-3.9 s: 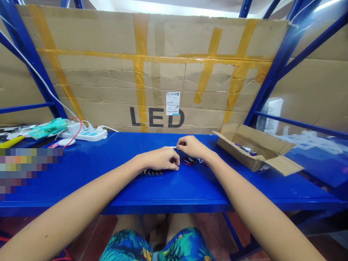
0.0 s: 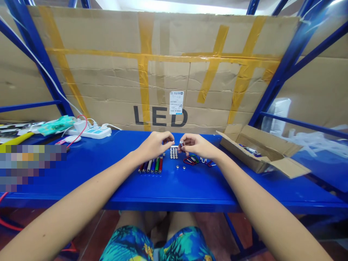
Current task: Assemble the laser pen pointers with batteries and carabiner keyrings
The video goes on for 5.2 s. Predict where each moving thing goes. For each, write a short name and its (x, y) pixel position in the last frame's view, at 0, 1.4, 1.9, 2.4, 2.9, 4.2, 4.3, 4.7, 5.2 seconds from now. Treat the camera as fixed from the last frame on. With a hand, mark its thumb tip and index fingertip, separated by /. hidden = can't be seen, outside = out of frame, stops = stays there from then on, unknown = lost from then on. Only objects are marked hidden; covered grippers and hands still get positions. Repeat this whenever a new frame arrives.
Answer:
silver button battery: (184, 167) (184, 167) (184, 167) (184, 168) (181, 147) hidden hidden hidden hidden
left hand: (174, 144)/(174, 144) (178, 151)/(179, 152) (180, 149)/(181, 149) (182, 168)/(182, 170) (179, 148)/(181, 148) (176, 142)/(177, 143) stops

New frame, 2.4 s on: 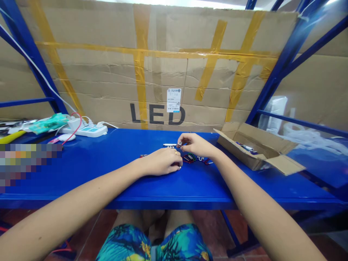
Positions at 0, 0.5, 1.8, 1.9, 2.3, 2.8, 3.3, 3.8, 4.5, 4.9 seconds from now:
red laser pen: (180, 146) (181, 146) (178, 142) (178, 142) (181, 144) (180, 144) (181, 144) (176, 144) (176, 139) (166, 134)
silver button battery: (181, 166) (178, 145) hidden hidden hidden hidden hidden hidden hidden hidden
left hand: (179, 166)/(179, 168) (176, 146)/(178, 146) (173, 140)/(174, 141) (173, 141)/(174, 142) (174, 143)/(174, 145) (173, 142)/(173, 144) (174, 143)/(174, 144) (174, 144)/(174, 146) (170, 134)/(169, 136) (162, 125)/(161, 126)
right hand: (184, 148)/(179, 145) (181, 152)/(178, 148) (176, 146)/(174, 147) (175, 147)/(174, 145) (176, 144)/(176, 145) (176, 146)/(178, 143) (176, 145)/(179, 143) (176, 143)/(175, 148) (186, 132)/(184, 138) (183, 162)/(185, 162)

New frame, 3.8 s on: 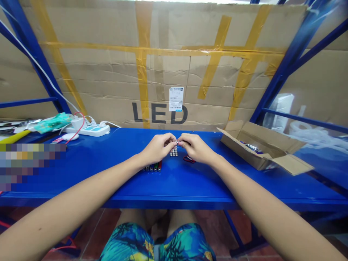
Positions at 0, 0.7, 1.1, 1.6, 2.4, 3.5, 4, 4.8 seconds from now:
red laser pen: (179, 143) (179, 137) (169, 133) (169, 140) (173, 142) (173, 143) (172, 140) (171, 136)
carabiner keyring with end cap: hidden (187, 159) (186, 159) (188, 152) (186, 150) (182, 142) (182, 139) (184, 139)
left hand: (177, 143)/(176, 145) (173, 133)/(172, 135) (164, 124)/(163, 125) (175, 133)/(176, 132) (174, 140)/(175, 143) (176, 143)/(180, 133) (176, 140)/(175, 141) (172, 137)/(172, 138)
right hand: (179, 142)/(178, 147) (189, 131)/(186, 136) (186, 162)/(188, 161) (184, 147)/(184, 149) (178, 141)/(180, 142) (182, 138)/(182, 141) (181, 138)/(181, 141) (184, 135)/(183, 138)

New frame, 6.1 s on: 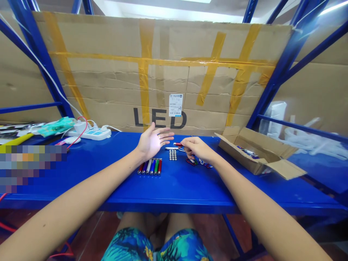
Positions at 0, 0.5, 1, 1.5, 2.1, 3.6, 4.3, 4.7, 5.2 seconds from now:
red laser pen: (179, 144) (179, 145) (182, 143) (181, 142) (181, 142) (181, 142) (181, 142) (176, 142) (172, 139)
left hand: (155, 121)/(172, 129) (157, 121)/(172, 132) (158, 122)/(172, 132) (158, 123)/(171, 132) (158, 123)/(172, 133) (157, 122)/(171, 132) (160, 124)/(172, 133) (174, 144)/(174, 142) (167, 140)/(168, 139)
right hand: (180, 142)/(187, 149) (182, 145)/(183, 147) (185, 143)/(182, 145) (185, 143)/(181, 144) (186, 143)/(184, 145) (184, 141)/(184, 146) (183, 142)/(183, 146) (180, 144)/(177, 142) (179, 142)/(178, 141)

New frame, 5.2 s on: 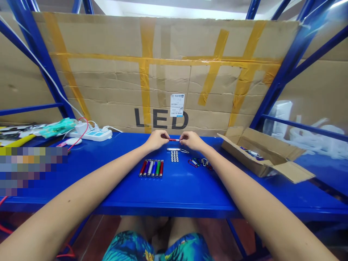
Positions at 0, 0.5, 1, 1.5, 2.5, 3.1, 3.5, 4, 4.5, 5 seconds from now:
red laser pen: (174, 140) (175, 145) (174, 147) stops
red laser pen: (162, 169) (162, 169) (162, 169) (162, 169) (162, 169) (162, 169) (161, 169) (173, 172) (193, 149) (189, 149)
carabiner keyring with end cap: (182, 142) (184, 149) stops
left hand: (169, 141)/(170, 140) (169, 144)/(169, 144) (168, 146)/(171, 145) (168, 146)/(171, 147) (173, 149)/(175, 148) (173, 147)/(174, 145) (162, 157)/(162, 159) (164, 155)/(163, 155) (174, 158)/(176, 162) (171, 156)/(171, 158)
right hand: (181, 142)/(180, 142) (182, 146)/(180, 147) (182, 146)/(180, 148) (183, 147)/(182, 149) (186, 147)/(182, 150) (187, 145)/(182, 147) (169, 165)/(161, 167) (175, 179)/(173, 179) (194, 152)/(190, 147) (190, 153)/(187, 150)

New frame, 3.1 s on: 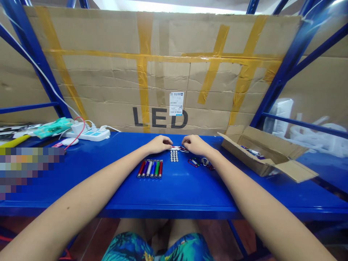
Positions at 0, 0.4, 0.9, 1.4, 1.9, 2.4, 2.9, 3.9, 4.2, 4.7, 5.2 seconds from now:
red laser pen: (160, 169) (160, 170) (173, 172) (193, 148) (189, 148) (188, 150) (188, 145) (184, 146) (186, 148) stops
silver button battery: hidden hidden hidden hidden hidden hidden (169, 159) (180, 144) hidden hidden hidden
left hand: (172, 147)/(174, 145) (161, 157)/(161, 159) (163, 155)/(162, 155) (174, 158)/(176, 162) (170, 156)/(171, 158) (170, 160)/(171, 161) (167, 160)/(169, 163) (178, 145)/(182, 146) (171, 155)/(175, 159) (169, 160)/(172, 164) (170, 161)/(173, 164)
right hand: (186, 145)/(182, 147) (168, 165)/(160, 167) (174, 179)/(172, 180) (194, 152)/(190, 147) (190, 153)/(187, 149) (188, 154)/(186, 151) (185, 148)/(187, 146) (183, 151)/(182, 147) (186, 150)/(183, 149) (186, 152)/(183, 150) (185, 153)/(182, 152)

